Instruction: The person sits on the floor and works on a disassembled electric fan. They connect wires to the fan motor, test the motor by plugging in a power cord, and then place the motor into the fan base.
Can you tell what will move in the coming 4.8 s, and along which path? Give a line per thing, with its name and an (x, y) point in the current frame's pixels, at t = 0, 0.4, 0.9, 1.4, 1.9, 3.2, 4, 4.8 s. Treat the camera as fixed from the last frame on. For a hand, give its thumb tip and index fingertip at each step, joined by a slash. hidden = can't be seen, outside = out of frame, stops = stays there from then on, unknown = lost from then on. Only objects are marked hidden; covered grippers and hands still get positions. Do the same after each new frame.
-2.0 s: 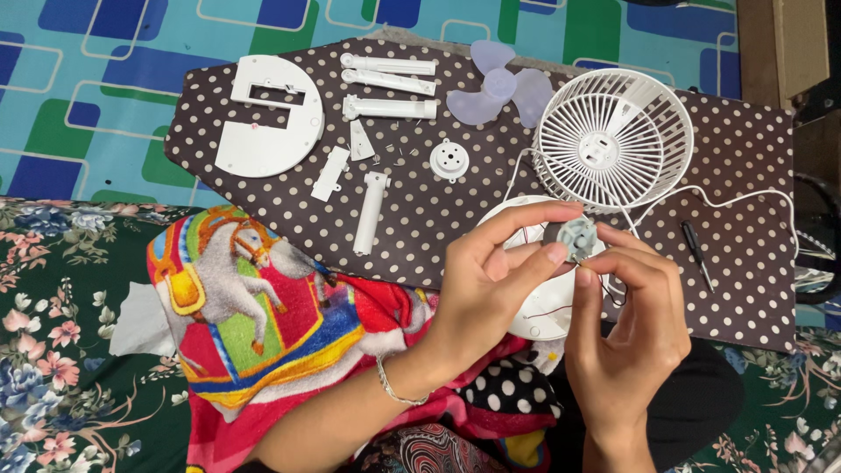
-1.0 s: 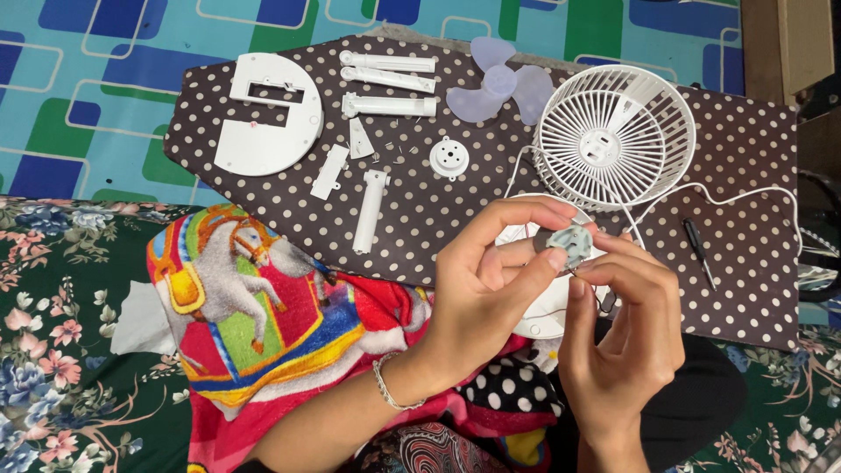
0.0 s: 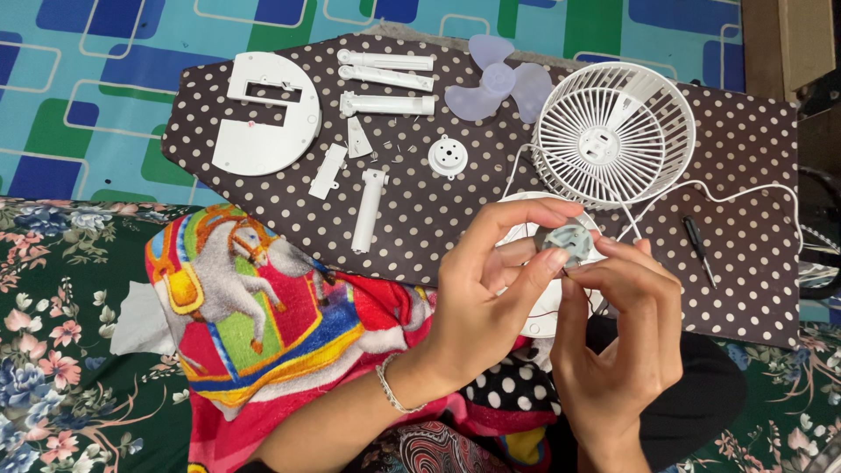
small grey fan motor: (565, 243) (566, 243) (565, 243) (559, 244) (552, 239) (555, 249) (537, 180) (535, 176)
thin red wire: (543, 314) (548, 312) (537, 314) (526, 315) (535, 290) hidden (540, 254) (535, 247)
thin black wire: (594, 305) (610, 295) (580, 272) (547, 302) (521, 306) hidden (516, 254) (505, 261)
left hand: (557, 255)/(556, 226) (557, 256)/(557, 227) (555, 261)/(563, 223) (551, 264)/(552, 207) (550, 263)/(544, 205) (551, 276)/(545, 222) (516, 195)/(509, 140) (511, 189)/(514, 139)
right hand: (572, 271)/(584, 271) (584, 270)/(595, 265) (583, 272)/(596, 267) (574, 265)/(578, 265) (568, 260)/(580, 257) (557, 275)/(563, 263) (539, 300)/(540, 297) (578, 262)/(583, 241)

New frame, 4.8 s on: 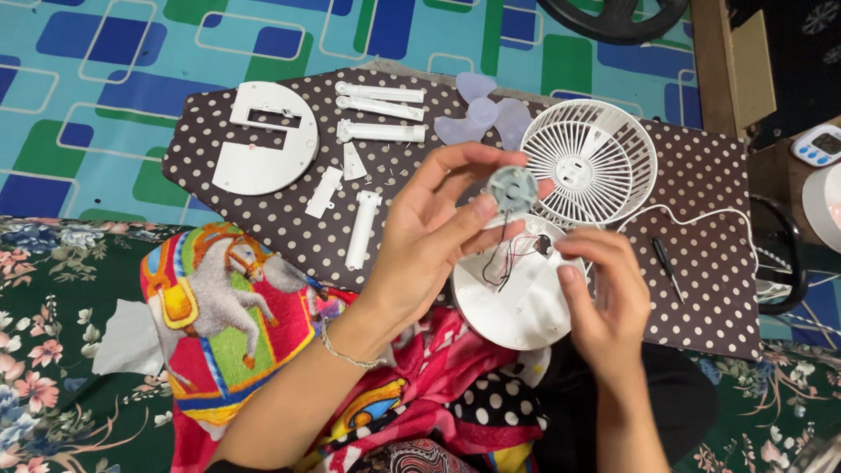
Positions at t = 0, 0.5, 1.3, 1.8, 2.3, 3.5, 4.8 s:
small grey fan motor: (513, 189) (499, 210) (492, 239) (489, 260) (483, 262) (491, 258) (499, 279)
thin red wire: (515, 252) (479, 267) (543, 237) (540, 262) (543, 244) (538, 273) (553, 288)
thin black wire: (489, 265) (458, 274) (460, 304) hidden hidden (516, 235) (522, 237)
left hand: (492, 200)/(494, 158) (481, 218)/(487, 178) (479, 239)/(496, 218) (476, 236)/(508, 251) (507, 240)/(529, 237) (526, 262)/(528, 254) (537, 285)/(534, 274)
right hand: (555, 270)/(559, 251) (510, 266)/(495, 257) (605, 233)/(602, 222) (613, 240)/(603, 230) (588, 264)/(586, 256) (539, 284)/(547, 266) (569, 259)/(577, 245)

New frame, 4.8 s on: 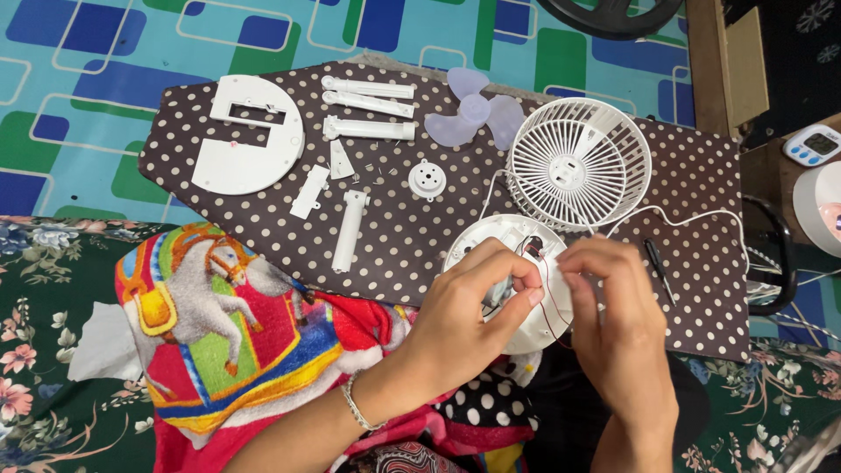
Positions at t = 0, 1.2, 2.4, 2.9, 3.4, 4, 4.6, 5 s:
small grey fan motor: (497, 289) (500, 290) (517, 263) (521, 265) (519, 268) (518, 271) (524, 261) (527, 258)
thin red wire: (552, 300) (557, 336) (581, 311) (584, 314) (580, 315) (582, 316) (564, 323) (562, 327)
thin black wire: (520, 247) (526, 247) (493, 323) (488, 320) (486, 323) (484, 325) (497, 327) (502, 328)
left hand: (536, 296)/(532, 285) (539, 298)/(535, 299) (511, 259)/(534, 234) (506, 263)/(526, 245) (511, 259)/(528, 246) (514, 256)/(527, 249) (517, 256)/(520, 248) (518, 249)/(520, 247)
right hand: (567, 269)/(576, 256) (553, 283)/(553, 271) (554, 283)/(557, 269) (553, 284)/(550, 266) (551, 288)/(548, 270) (557, 288)/(555, 271) (540, 290)/(548, 278) (538, 288)/(544, 277)

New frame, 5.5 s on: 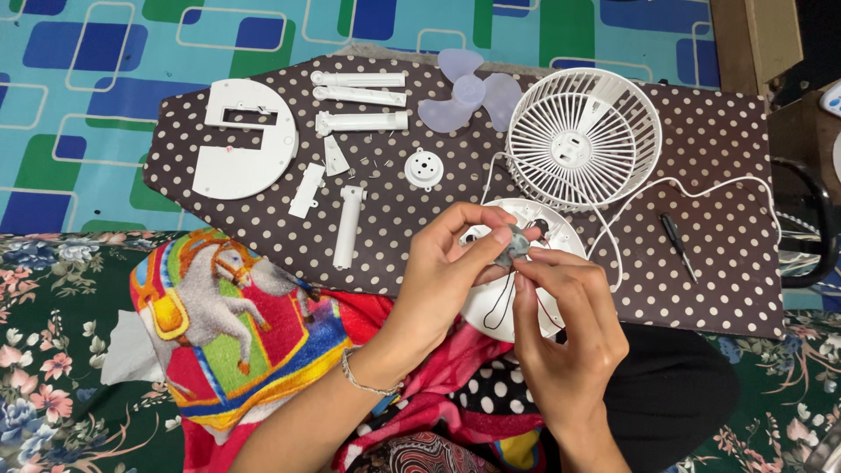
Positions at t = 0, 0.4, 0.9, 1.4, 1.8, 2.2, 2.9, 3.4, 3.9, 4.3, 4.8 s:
small grey fan motor: (513, 247) (511, 253) (514, 259) (514, 257) (510, 234) (511, 227) (516, 239) (516, 256) (513, 240) (491, 177) (341, 96)
thin red wire: (549, 315) (562, 297) (576, 289) (571, 282) (558, 286) (539, 293) (566, 281) (578, 276) (578, 259) (530, 202) (458, 159)
thin black wire: (491, 321) (489, 321) (487, 323) (488, 322) (491, 313) (494, 308) (497, 314) (487, 319) (467, 301) (468, 249) (393, 189)
left hand: (503, 231)/(507, 225) (503, 236)/(505, 227) (508, 246)/(507, 237) (512, 247)/(507, 237) (508, 238)/(483, 234) (500, 230)/(477, 228) (507, 236)/(482, 229) (511, 243)/(491, 232) (500, 226)/(507, 218) (485, 188)/(494, 146) (333, 100)/(316, 56)
right hand: (522, 277)/(524, 263) (541, 271)/(543, 259) (543, 254)/(547, 237) (535, 252)/(545, 240) (524, 250)/(535, 245) (511, 254)/(518, 247) (531, 250)/(542, 245) (538, 251)/(542, 241) (546, 239)/(547, 226) (536, 246)/(549, 208) (522, 250)/(526, 207)

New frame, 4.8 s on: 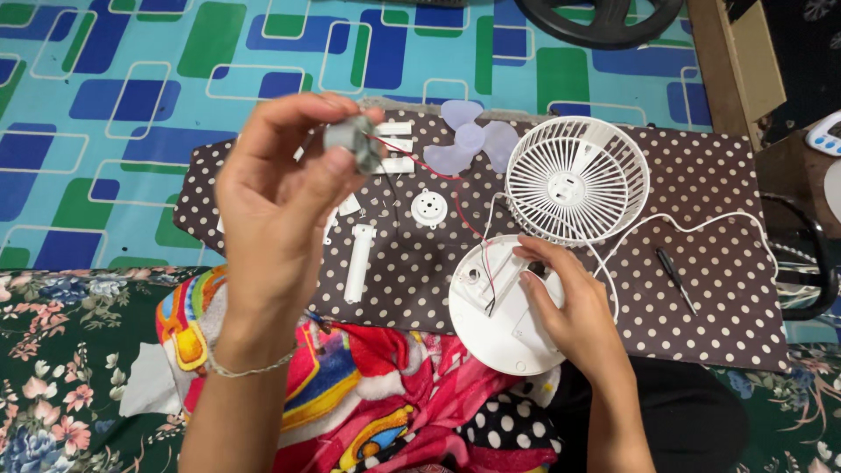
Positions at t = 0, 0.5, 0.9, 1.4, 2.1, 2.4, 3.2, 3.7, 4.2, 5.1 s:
small grey fan motor: (353, 145) (240, 149) (344, 234) (416, 248) (509, 223) (710, 289) (817, 276) outside outside (807, 289)
white power cord: (685, 230) (685, 230) (685, 230) (658, 219) (685, 236) (660, 229) (745, 210) (840, 222) (698, 200) (647, 201)
thin red wire: (456, 197) (388, 207) (457, 226) (503, 297) (536, 301) (596, 303) (765, 309) (768, 314) (806, 306) (732, 306)
thin black wire: (398, 223) (354, 259) (400, 281) (469, 282) (528, 271) hidden hidden hidden hidden hidden
left hand: (347, 149)/(334, 112) (211, 164)/(208, 138) (320, 223)/(341, 202) (394, 243)/(415, 232) (508, 241)/(513, 185) (702, 312)/(738, 242) (817, 289)/(835, 246) outside outside (809, 302)/(832, 273)
right hand: (523, 277)/(525, 237) (477, 315)/(480, 294) (589, 242)/(597, 233) (594, 249)/(589, 245) (778, 296)/(799, 289) (786, 300)/(787, 285) (758, 277)/(771, 267) outside (810, 284)/(808, 278) (798, 282)/(799, 269)

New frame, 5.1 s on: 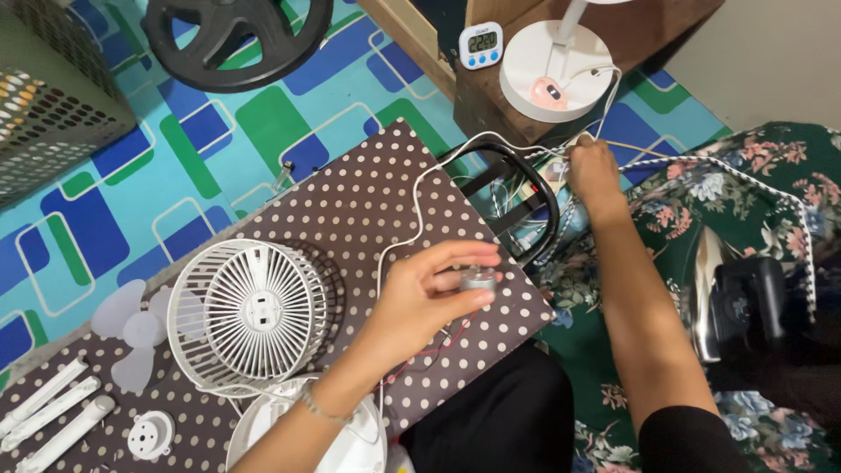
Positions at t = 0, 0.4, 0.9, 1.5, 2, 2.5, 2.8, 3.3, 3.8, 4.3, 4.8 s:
small grey fan motor: (478, 282) (423, 286) (417, 292) (409, 292) (406, 291) (427, 288) (485, 240) (464, 241) (434, 267) (426, 267) (430, 273)
white power cord: (418, 191) (422, 189) (422, 192) (423, 190) (418, 184) (390, 177) (372, 180) (390, 183) (398, 180) stops
thin red wire: (427, 352) (431, 357) (426, 366) (421, 367) (415, 369) (406, 358) (446, 312) (424, 331) (393, 344) stops
left hand: (483, 298)/(490, 250) (428, 300)/(434, 255) (421, 305)/(425, 260) (413, 305)/(416, 258) (410, 305)/(413, 257) (433, 300)/(437, 257) (488, 259)/(484, 206) (465, 252)/(468, 214) (436, 274)/(440, 231) (430, 279)/(432, 236) (433, 285)/(435, 242)
right hand: (572, 169)/(566, 158) (570, 162)/(562, 157) (569, 174)/(559, 169) (570, 168)/(562, 165) (593, 136)/(588, 119) (576, 88)/(587, 79) (507, 194)/(503, 186) (604, 150)/(592, 129) (565, 154)/(564, 150) (559, 158)/(563, 153) (558, 160)/(562, 155)

